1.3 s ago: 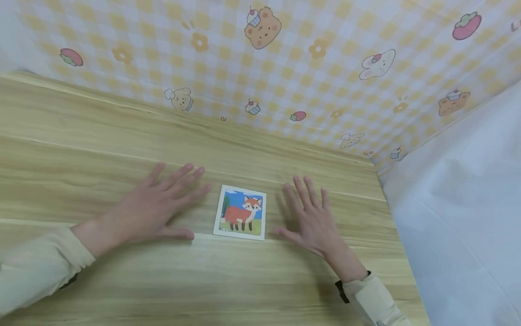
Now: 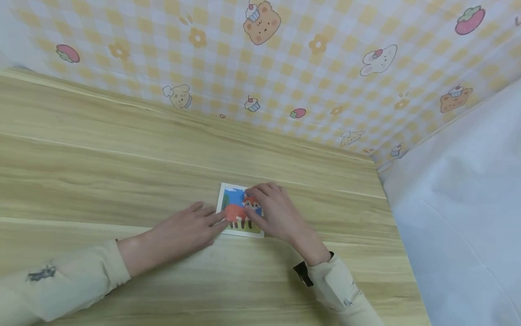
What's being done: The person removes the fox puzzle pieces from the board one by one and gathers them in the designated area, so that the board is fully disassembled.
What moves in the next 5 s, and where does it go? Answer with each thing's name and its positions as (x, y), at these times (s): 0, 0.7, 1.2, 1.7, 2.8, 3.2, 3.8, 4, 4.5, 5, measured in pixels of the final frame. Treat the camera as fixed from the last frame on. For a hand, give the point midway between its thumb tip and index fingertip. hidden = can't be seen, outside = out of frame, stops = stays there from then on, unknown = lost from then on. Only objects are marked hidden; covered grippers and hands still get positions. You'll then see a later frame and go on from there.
sky and treetop puzzle piece: (230, 195) (230, 195) (230, 195) (231, 196) (232, 195) (243, 192) (275, 192) (276, 195) (273, 196) (271, 197)
right hand: (241, 203) (232, 197) (232, 194) (232, 193) (234, 192) (247, 190) (278, 191) (279, 194) (277, 196) (274, 195)

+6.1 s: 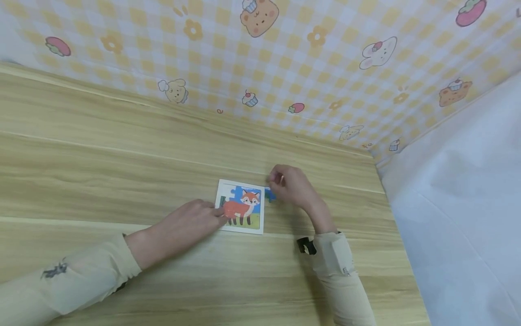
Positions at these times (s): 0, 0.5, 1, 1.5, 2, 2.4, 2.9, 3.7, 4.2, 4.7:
right hand: (267, 185) (250, 192) (241, 194) (242, 196) (243, 195) stops

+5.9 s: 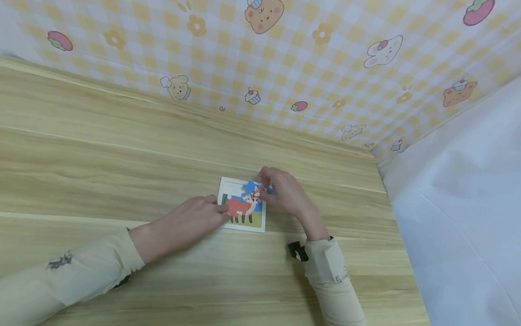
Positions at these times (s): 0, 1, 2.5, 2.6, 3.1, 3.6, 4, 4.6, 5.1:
sky and fox ear puzzle piece: (252, 187) (269, 188) (287, 191) stops
right hand: (256, 188) (273, 189) (291, 192) (292, 192) (290, 195) (290, 195) (291, 193) (281, 190) (257, 195)

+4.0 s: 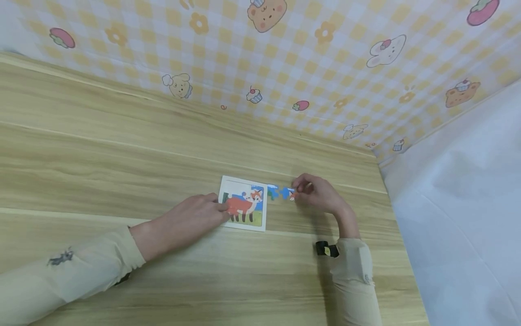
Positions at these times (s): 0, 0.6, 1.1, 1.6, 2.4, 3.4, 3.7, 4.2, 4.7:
fox face puzzle piece: (257, 193) (257, 193) (257, 193) (257, 193) (258, 192) (274, 189) (281, 187) (290, 188) (300, 190)
right hand: (292, 193) (282, 189) (258, 194) (256, 194) (256, 193) (273, 189) (280, 188) (290, 189) (300, 193)

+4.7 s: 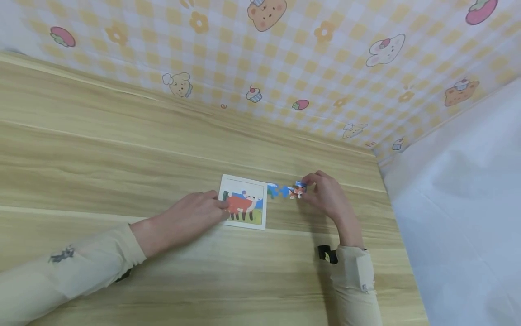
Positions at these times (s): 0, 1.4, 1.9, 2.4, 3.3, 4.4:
right hand: (300, 191) (303, 197) (303, 198) (299, 192) (267, 197) (231, 200)

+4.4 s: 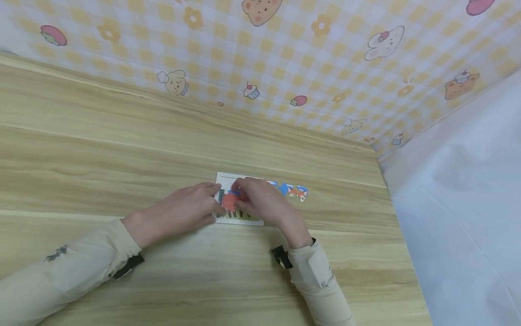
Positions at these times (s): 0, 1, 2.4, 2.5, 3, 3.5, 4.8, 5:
fox rump and tree puzzle piece: (228, 199) (227, 199) (233, 195) (237, 194) (254, 189) (267, 191) (275, 197) (275, 198)
right hand: (229, 199) (228, 198) (235, 195) (239, 194) (258, 191) (271, 193) (278, 199) (278, 200)

